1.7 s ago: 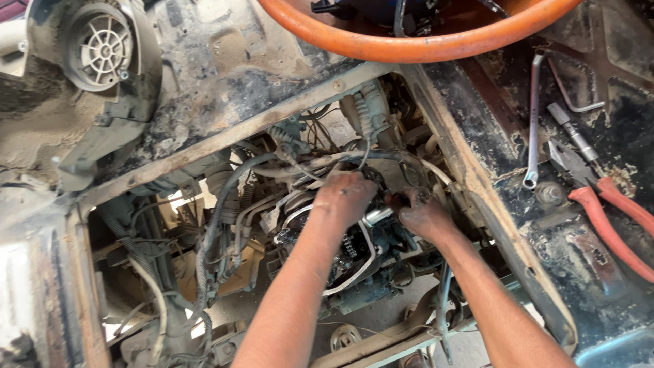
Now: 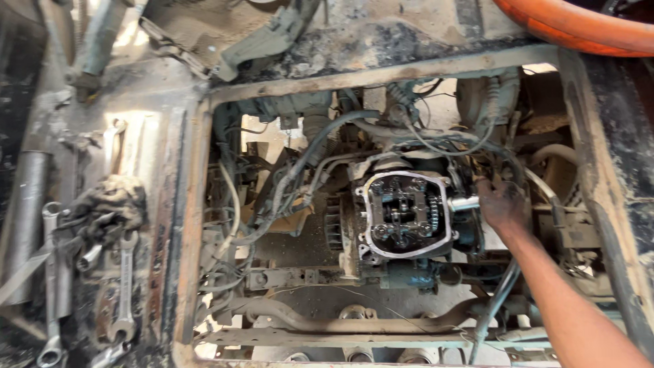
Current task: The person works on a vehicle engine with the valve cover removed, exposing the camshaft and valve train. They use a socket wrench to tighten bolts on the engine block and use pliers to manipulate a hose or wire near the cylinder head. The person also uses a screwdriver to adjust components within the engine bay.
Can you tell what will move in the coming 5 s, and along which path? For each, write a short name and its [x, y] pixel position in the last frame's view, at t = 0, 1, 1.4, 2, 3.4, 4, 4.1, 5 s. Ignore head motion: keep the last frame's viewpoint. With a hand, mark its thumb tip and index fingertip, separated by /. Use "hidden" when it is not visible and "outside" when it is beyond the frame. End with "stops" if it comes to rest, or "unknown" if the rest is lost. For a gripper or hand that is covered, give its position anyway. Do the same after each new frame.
chrome socket wrench: [470, 202] [473, 198] [470, 200] [458, 201] [445, 213] [453, 182] [450, 185] [449, 197]
green-handled screwdriver: hidden [511, 155] [503, 116] [490, 103] [474, 170] hidden hidden [379, 156]
right hand: [488, 190]/[487, 178] [484, 184]/[484, 200] [481, 184]/[482, 197] [470, 186]/[480, 194] [473, 168]/[466, 175] [459, 166]/[473, 169] [455, 167]/[472, 171] [497, 164]/[480, 172]

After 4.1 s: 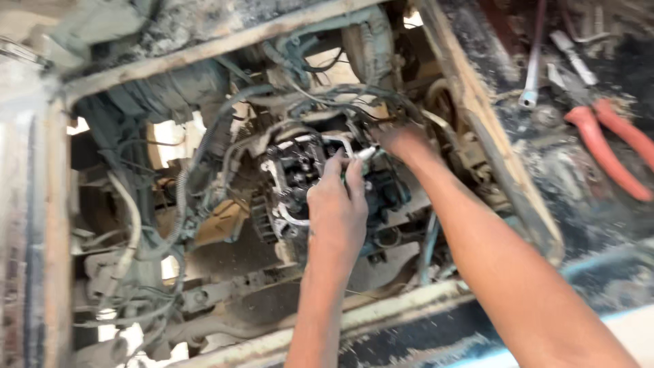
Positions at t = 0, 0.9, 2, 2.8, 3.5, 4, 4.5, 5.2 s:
chrome socket wrench: [372, 151] [370, 162] [386, 164] [382, 169] [383, 172] [386, 163] [390, 165] [369, 177]
green-handled screwdriver: hidden [158, 125] outside [198, 6] stops
left hand: [358, 169]/[355, 171] [194, 171]/[195, 217] [207, 58]/[184, 22] [254, 141]/[247, 138] [262, 145]/[255, 139] [274, 148]/[267, 139] [273, 148]/[266, 138] [274, 153]/[270, 145]
right hand: [371, 132]/[390, 133] [404, 118]/[394, 131] [419, 130]/[406, 132] [423, 128]/[404, 139] [416, 135]/[408, 151] [416, 133]/[407, 142] [417, 137]/[407, 147] [399, 136]/[392, 144]

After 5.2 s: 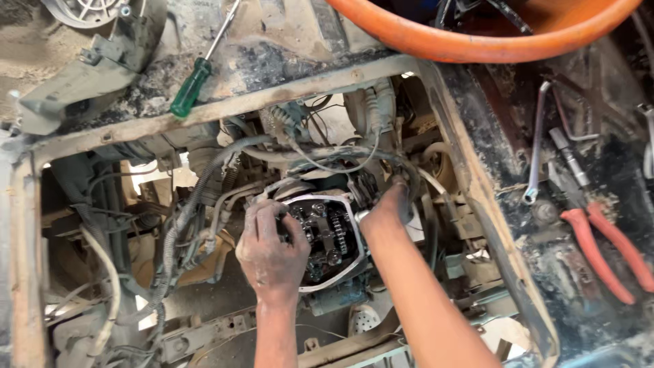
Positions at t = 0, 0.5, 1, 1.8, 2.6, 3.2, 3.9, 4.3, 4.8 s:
chrome socket wrench: [365, 215] [382, 209] [372, 211] [378, 210] [372, 208] [376, 208] [375, 207] [380, 209] [371, 206]
left hand: [283, 212]/[279, 207] [283, 208]/[279, 202] [281, 207]/[276, 200] [283, 205]/[278, 196] [282, 202]/[277, 194] [283, 200]/[278, 192] [283, 202]/[277, 196] [279, 198]/[273, 191] [279, 198]/[274, 190]
right hand: [396, 175]/[389, 183] [386, 173]/[388, 186] [377, 230]/[388, 228] [394, 226]/[405, 220] [380, 220]/[395, 214] [389, 221]/[392, 214] [384, 224]/[390, 219] [396, 206]/[391, 195] [384, 218]/[394, 213]

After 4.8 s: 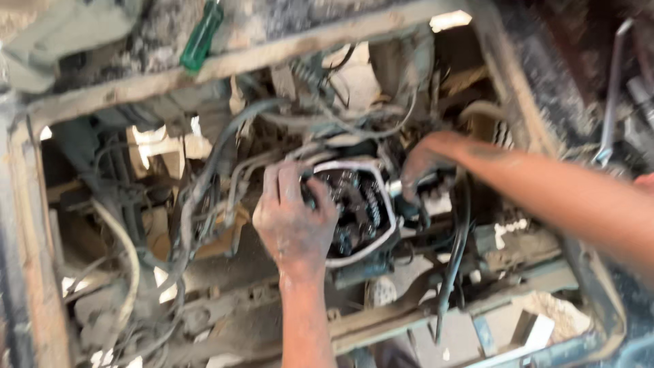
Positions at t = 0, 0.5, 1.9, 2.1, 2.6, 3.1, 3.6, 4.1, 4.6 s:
chrome socket wrench: [398, 187] [402, 189] [400, 187] [405, 183] [400, 185] [403, 183] [414, 185] [398, 184] [416, 173]
left hand: [306, 177]/[300, 168] [306, 176]/[300, 168] [308, 177]/[304, 168] [308, 177]/[303, 169] [307, 176]/[303, 169] [310, 175]/[306, 166] [346, 179]/[343, 161] [396, 166]/[411, 140] [405, 184]/[407, 133]
right hand: [413, 201]/[423, 195] [418, 193]/[410, 172] [420, 179]/[408, 169] [420, 200]/[424, 189] [415, 190]/[415, 175] [421, 200]/[421, 201] [425, 164]/[443, 176] [411, 174]/[423, 179] [423, 161]/[422, 177]

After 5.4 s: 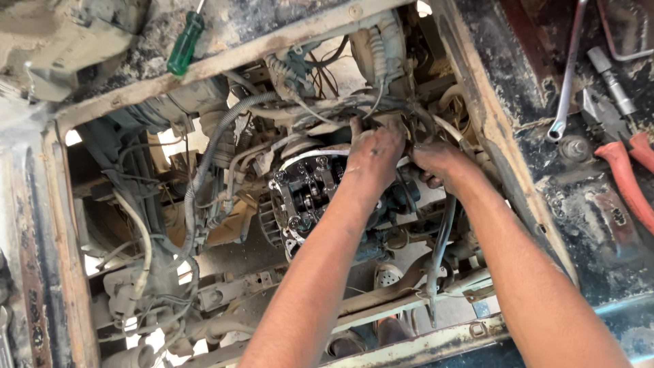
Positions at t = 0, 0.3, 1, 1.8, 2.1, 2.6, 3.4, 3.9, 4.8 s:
chrome socket wrench: [403, 162] [396, 164] [392, 169] [378, 172] [386, 170] [378, 171] [381, 168] [375, 169] [382, 170]
left hand: [385, 152]/[395, 120] [390, 165]/[395, 134] [387, 183]/[384, 133] [392, 175]/[387, 138] [385, 176]/[383, 132] [386, 173]/[382, 135] [381, 180]/[377, 150] [387, 179]/[387, 143] [383, 183]/[377, 148]
right hand: [410, 156]/[412, 167] [401, 156]/[406, 155] [395, 160]/[402, 168] [398, 159]/[401, 161] [405, 140]/[402, 138] [389, 162]/[399, 159] [397, 155]/[392, 154] [391, 155]/[398, 160] [398, 143]/[415, 161]

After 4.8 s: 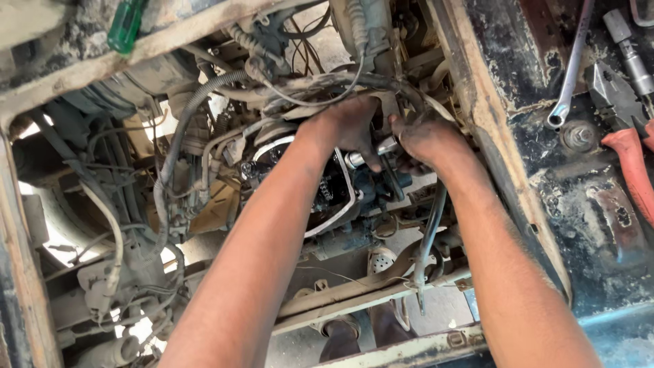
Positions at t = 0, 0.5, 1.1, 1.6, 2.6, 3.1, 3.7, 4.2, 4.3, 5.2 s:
left hand: [374, 169]/[368, 127] [379, 162]/[381, 142] [377, 157]/[378, 123] [376, 160]/[380, 129] [376, 158]/[381, 116] [379, 162]/[382, 113] [384, 165]/[382, 113] [376, 168]/[381, 126] [372, 163]/[382, 133] [375, 158]/[385, 126]
right hand: [393, 121]/[413, 141] [388, 145]/[382, 138] [393, 128]/[388, 123] [404, 130]/[399, 121] [410, 125]/[400, 124] [405, 118]/[410, 116] [403, 127]/[405, 130] [394, 137]/[407, 134] [397, 141]/[395, 118] [395, 140]/[395, 125]

